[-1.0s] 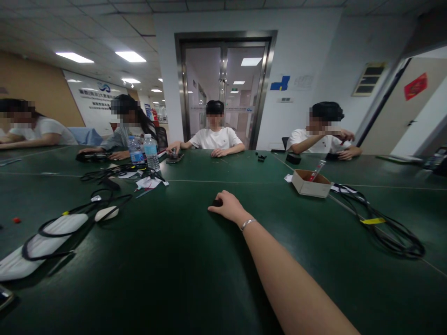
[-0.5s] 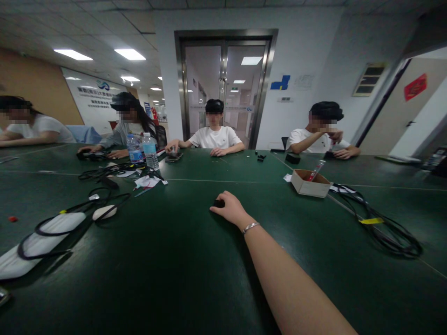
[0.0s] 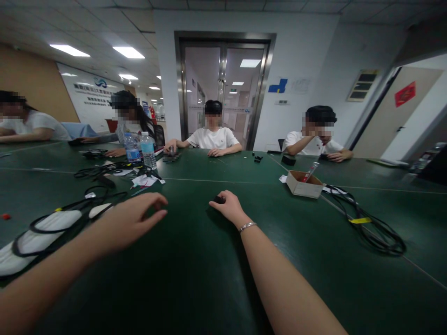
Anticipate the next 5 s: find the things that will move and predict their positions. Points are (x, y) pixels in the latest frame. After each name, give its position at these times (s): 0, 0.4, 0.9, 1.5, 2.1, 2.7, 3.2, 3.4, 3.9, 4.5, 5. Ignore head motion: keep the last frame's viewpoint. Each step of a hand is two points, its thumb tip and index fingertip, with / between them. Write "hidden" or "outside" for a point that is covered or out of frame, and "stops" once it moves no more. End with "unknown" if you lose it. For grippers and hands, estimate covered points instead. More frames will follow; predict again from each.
small black plastic part: (219, 199) (219, 198) (221, 195) (228, 194) (223, 194) stops
left hand: (164, 215)/(164, 207) (221, 186)/(225, 192) (216, 192)/(218, 188) (226, 197)/(222, 191) (221, 193)/(220, 191) (217, 190)/(219, 194) (215, 188)/(220, 192) (214, 189)/(219, 191) (215, 189)/(220, 192) (218, 192)/(221, 190) (219, 193)/(220, 188)
right hand: (210, 203)/(217, 203) (212, 204)/(213, 199) (213, 198)/(218, 199) (225, 198)/(224, 195) (225, 192)/(226, 189) (225, 195)/(225, 191) (224, 198)/(224, 191) (224, 200)/(225, 193) (224, 197)/(225, 192) stops

